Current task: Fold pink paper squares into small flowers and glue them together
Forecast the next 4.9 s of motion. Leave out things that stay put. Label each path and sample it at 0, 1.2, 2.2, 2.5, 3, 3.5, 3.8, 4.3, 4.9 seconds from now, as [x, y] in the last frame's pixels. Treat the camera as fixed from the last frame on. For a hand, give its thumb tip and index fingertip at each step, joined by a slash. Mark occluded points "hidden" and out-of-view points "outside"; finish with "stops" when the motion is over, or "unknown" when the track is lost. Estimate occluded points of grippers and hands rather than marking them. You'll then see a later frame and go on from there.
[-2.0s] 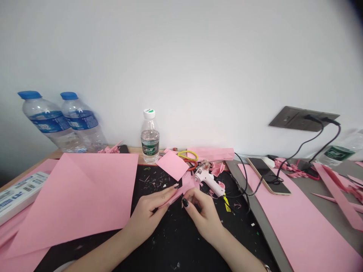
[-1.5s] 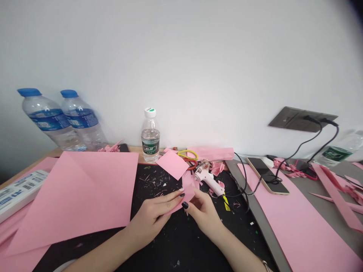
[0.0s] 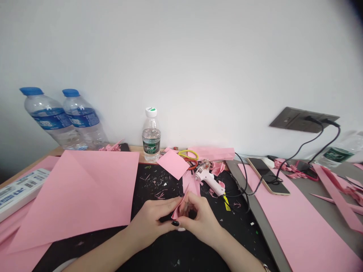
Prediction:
pink origami paper being folded: [180, 207] [190, 184] [178, 190] [176, 179] [180, 187] [180, 199] [179, 197] [176, 200] [176, 196]
right hand: [175, 221]/[183, 216] [201, 192]/[196, 192] [192, 187]/[190, 185] [193, 187]/[191, 185] [188, 189]/[192, 197] [187, 193]/[187, 205] [190, 192]/[193, 210] [184, 199]/[183, 215] [180, 199]/[173, 208]

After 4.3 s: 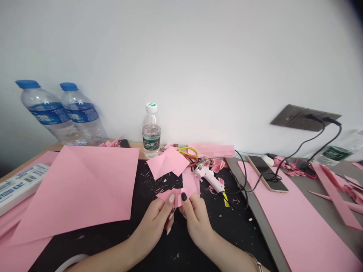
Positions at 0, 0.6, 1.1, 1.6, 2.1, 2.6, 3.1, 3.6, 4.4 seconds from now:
pink origami paper being folded: [176, 196] [176, 192] [176, 188] [175, 188] [176, 192] [171, 187] [171, 188] [171, 190] [178, 190]
left hand: [176, 194]/[173, 219] [176, 193]/[177, 207] [176, 191]/[180, 205] [173, 190]/[178, 200] [176, 192]/[181, 190] [170, 184]/[160, 176] [175, 190]/[170, 179] [178, 195]/[177, 191] [175, 194]/[174, 190]
right hand: [183, 195]/[183, 210] [180, 195]/[173, 204] [180, 193]/[174, 201] [178, 195]/[173, 206] [179, 195]/[175, 204] [184, 188]/[182, 200] [183, 188]/[183, 196] stops

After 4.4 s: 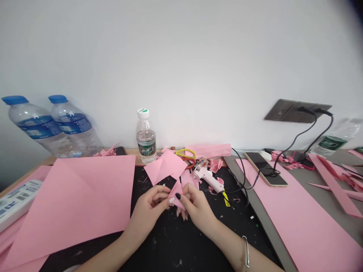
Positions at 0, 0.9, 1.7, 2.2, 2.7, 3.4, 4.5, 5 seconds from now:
pink origami paper being folded: [176, 194] [177, 196] [179, 204] [179, 204] [178, 204] [176, 205] [172, 197] [173, 199]
left hand: [173, 198]/[173, 194] [173, 197]/[180, 190] [174, 207]/[178, 212] [175, 206]/[178, 217] [174, 206]/[176, 215] [173, 208]/[176, 216] [174, 197]/[176, 199] [171, 198]/[174, 197]
right hand: [178, 194]/[182, 200] [173, 200]/[168, 199] [174, 207]/[175, 206] [174, 206]/[174, 207] [174, 206]/[174, 207] [174, 206]/[175, 209] [179, 194]/[177, 199] [174, 202]/[173, 205]

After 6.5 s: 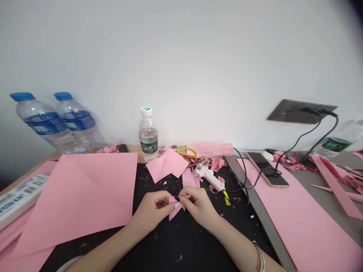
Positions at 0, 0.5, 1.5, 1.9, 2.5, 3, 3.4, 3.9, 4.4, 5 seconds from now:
pink origami paper being folded: [175, 207] [177, 210] [176, 199] [176, 195] [175, 193] [173, 192] [168, 190] [173, 192] [176, 199] [177, 216]
left hand: [177, 203]/[173, 210] [178, 203]/[174, 214] [176, 195]/[177, 204] [175, 194]/[172, 207] [174, 195]/[166, 212] [170, 193]/[164, 209] [168, 188]/[169, 194] [176, 193]/[178, 196] [176, 197]/[177, 203] [181, 220]/[176, 220]
right hand: [179, 197]/[179, 204] [180, 196]/[181, 202] [181, 191]/[186, 205] [176, 199]/[183, 211] [174, 207]/[176, 217] [174, 207]/[178, 217] [180, 192]/[181, 199] [182, 191]/[185, 199] [184, 196]/[182, 200] [176, 204]/[189, 213]

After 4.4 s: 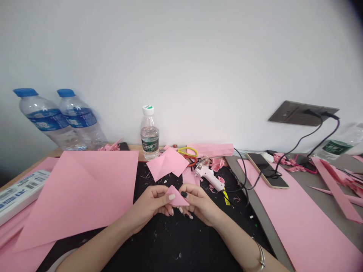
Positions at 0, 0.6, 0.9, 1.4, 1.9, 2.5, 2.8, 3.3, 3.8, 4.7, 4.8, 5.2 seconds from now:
pink origami paper being folded: [176, 197] [177, 214] [176, 201] [173, 194] [174, 193] [175, 200] [175, 201] [176, 200] [176, 200] [175, 201] [175, 202] [173, 206]
left hand: [177, 196]/[177, 201] [181, 218]/[175, 218] [180, 202]/[176, 205] [175, 190]/[174, 198] [175, 189]/[174, 196] [180, 200]/[181, 201] [180, 200]/[182, 195] [179, 201]/[178, 196] [179, 202]/[178, 199] [180, 203]/[178, 192] [181, 203]/[178, 195] [176, 194]/[171, 202]
right hand: [184, 194]/[182, 199] [177, 202]/[189, 211] [184, 188]/[187, 205] [182, 200]/[180, 189] [182, 196]/[181, 188] [178, 208]/[178, 205] [176, 202]/[185, 201] [179, 194]/[183, 198] [178, 193]/[185, 199] [180, 196]/[188, 204] stops

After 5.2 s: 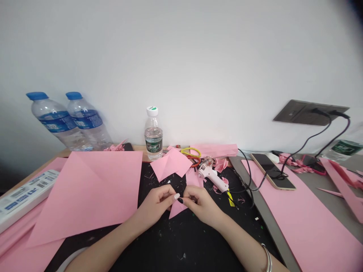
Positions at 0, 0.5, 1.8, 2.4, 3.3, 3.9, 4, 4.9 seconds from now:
pink origami paper being folded: [177, 207] [179, 204] [178, 189] [177, 191] stops
left hand: [180, 195]/[175, 203] [177, 192]/[172, 203] [178, 192]/[180, 191] [181, 193]/[181, 194] [181, 194]/[179, 198] [183, 195]/[179, 197] [183, 195]/[179, 198] [180, 192]/[185, 197]
right hand: [182, 198]/[190, 205] [181, 198]/[187, 206] [190, 185]/[195, 182] [189, 186]/[194, 184] [189, 186]/[195, 184] [190, 187]/[195, 184] [189, 187]/[192, 187] [187, 194]/[180, 197]

